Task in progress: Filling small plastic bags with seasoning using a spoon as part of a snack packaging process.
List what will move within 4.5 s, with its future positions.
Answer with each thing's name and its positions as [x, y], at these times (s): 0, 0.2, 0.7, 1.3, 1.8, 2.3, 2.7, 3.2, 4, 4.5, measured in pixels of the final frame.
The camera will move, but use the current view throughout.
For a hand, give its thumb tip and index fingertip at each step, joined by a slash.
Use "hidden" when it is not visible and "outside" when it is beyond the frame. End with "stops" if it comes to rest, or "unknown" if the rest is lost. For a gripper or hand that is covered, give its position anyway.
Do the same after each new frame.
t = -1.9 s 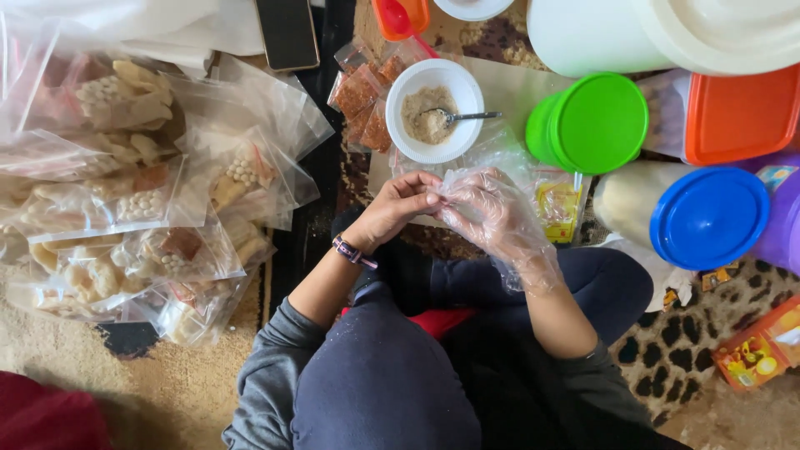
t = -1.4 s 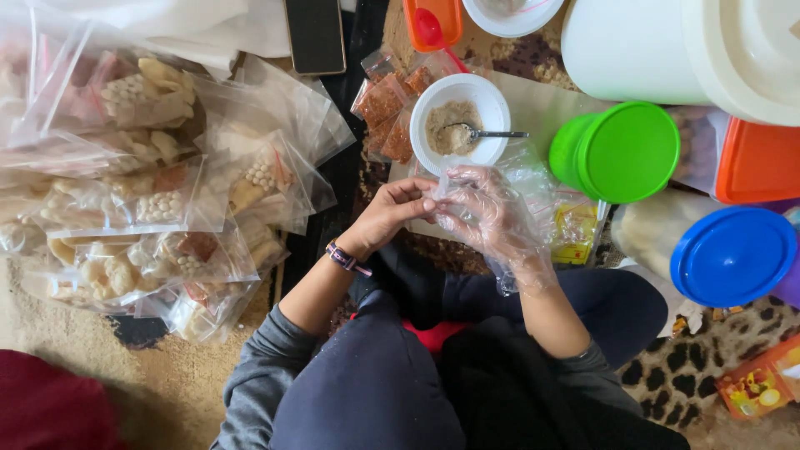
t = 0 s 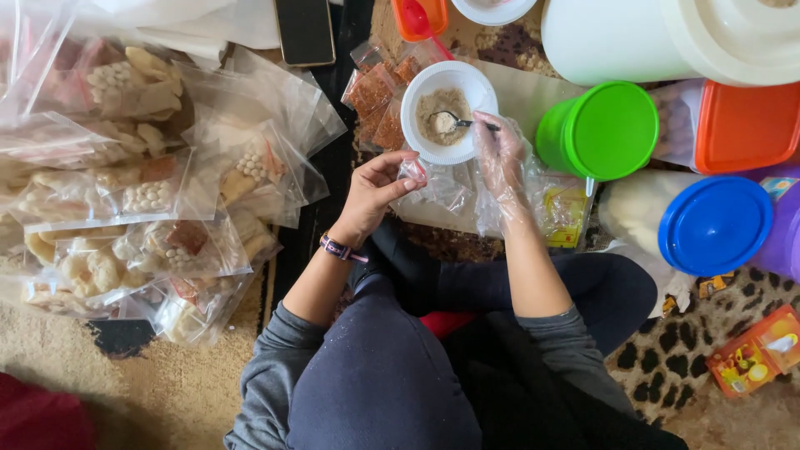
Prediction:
small clear zip bag: [414, 172] [415, 172] [408, 164] [432, 121] [444, 120] [449, 117] [459, 117] [450, 118] [443, 111] [429, 110]
metal spoon with dark handle: [464, 122] [471, 129] [472, 131] [499, 113] [492, 104] [478, 94] [472, 96] [470, 100] [480, 92] [478, 120]
left hand: [419, 183]/[416, 152] [423, 188]/[417, 150] [432, 172]/[420, 136] [450, 124]/[439, 97] [459, 125]/[452, 98] [467, 123]/[455, 89] [472, 123]/[464, 84] [468, 109]/[455, 84] [460, 110]/[442, 85] [440, 108]/[424, 85]
right hand: [474, 124]/[477, 112] [485, 129]/[485, 124] [492, 128]/[491, 128] [528, 108]/[520, 108] [514, 94]/[507, 97] [489, 82]/[482, 86] [489, 93]/[484, 89] [483, 102]/[479, 96] [506, 97]/[501, 93] [497, 120]/[493, 116]

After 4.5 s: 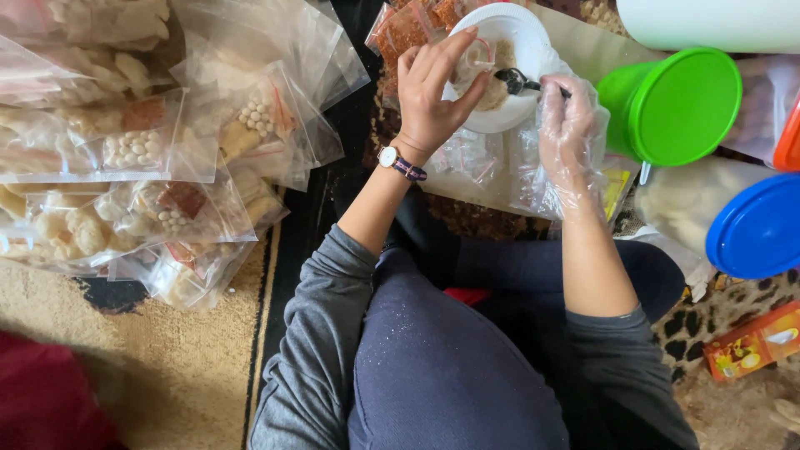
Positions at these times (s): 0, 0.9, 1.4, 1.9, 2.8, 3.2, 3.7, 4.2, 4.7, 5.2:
small clear zip bag: [472, 67] [486, 68] [499, 71] [492, 73] [481, 83] [493, 78] [508, 82] [503, 84] [506, 82] [510, 83]
metal spoon with dark handle: [531, 85] [591, 64] [554, 55] [542, 71] [532, 111] stops
left hand: [485, 66]/[473, 34] [499, 71]/[493, 34] [516, 70]/[511, 32] [515, 70]/[502, 31] [495, 97]/[474, 62] [503, 87]/[488, 57] [499, 101]/[497, 63] [487, 79]/[502, 67] [490, 78]/[502, 76] [500, 101]/[501, 86]
right hand: [553, 87]/[547, 81] [634, 65]/[622, 62] [582, 49]/[568, 47] [555, 84]/[548, 76] [576, 112]/[625, 85] [512, 90]/[511, 86] [546, 71]/[544, 76] [540, 64]/[541, 59] [535, 69]/[532, 69] [538, 72]/[544, 61]

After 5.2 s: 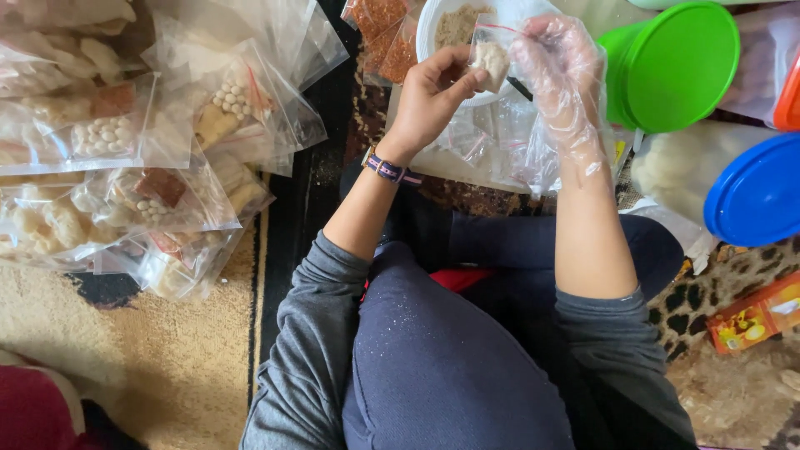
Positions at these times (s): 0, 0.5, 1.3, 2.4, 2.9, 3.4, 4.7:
left hand: [483, 76]/[484, 61] [476, 68]/[477, 62] [474, 57]/[481, 49] [478, 56]/[486, 47] stops
right hand: [518, 42]/[525, 30] [491, 71]/[497, 57] [508, 49]/[505, 45] [510, 56]/[514, 54] [506, 55]/[510, 55] [499, 54]/[503, 57] [493, 58]/[497, 58]

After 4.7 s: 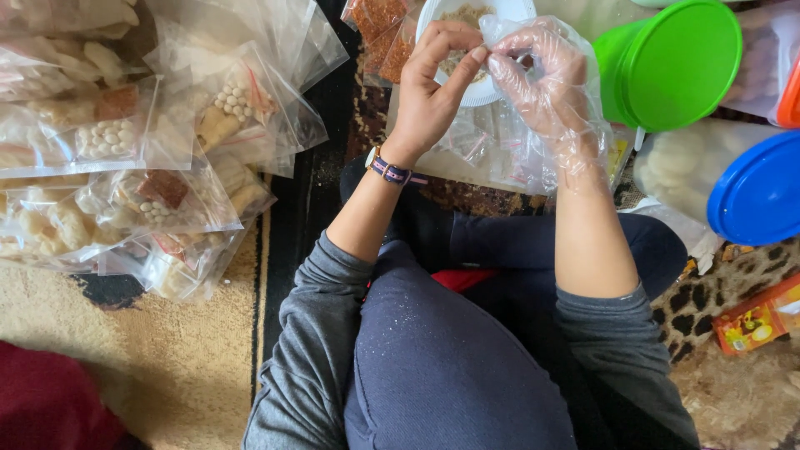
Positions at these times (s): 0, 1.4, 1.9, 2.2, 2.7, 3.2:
small clear zip bag: [485, 60] [495, 87] [465, 131] [452, 152] stops
left hand: [480, 51]/[483, 52] [455, 40]/[445, 2] [442, 135]/[470, 96] [418, 150]/[450, 104] [253, 83]/[276, 10] [283, 94]/[307, 31]
right hand: [492, 56]/[496, 57] [514, 79]/[514, 84] [504, 160]/[502, 138] [521, 187]/[530, 155] [485, 195]/[473, 181] [500, 176]/[481, 174]

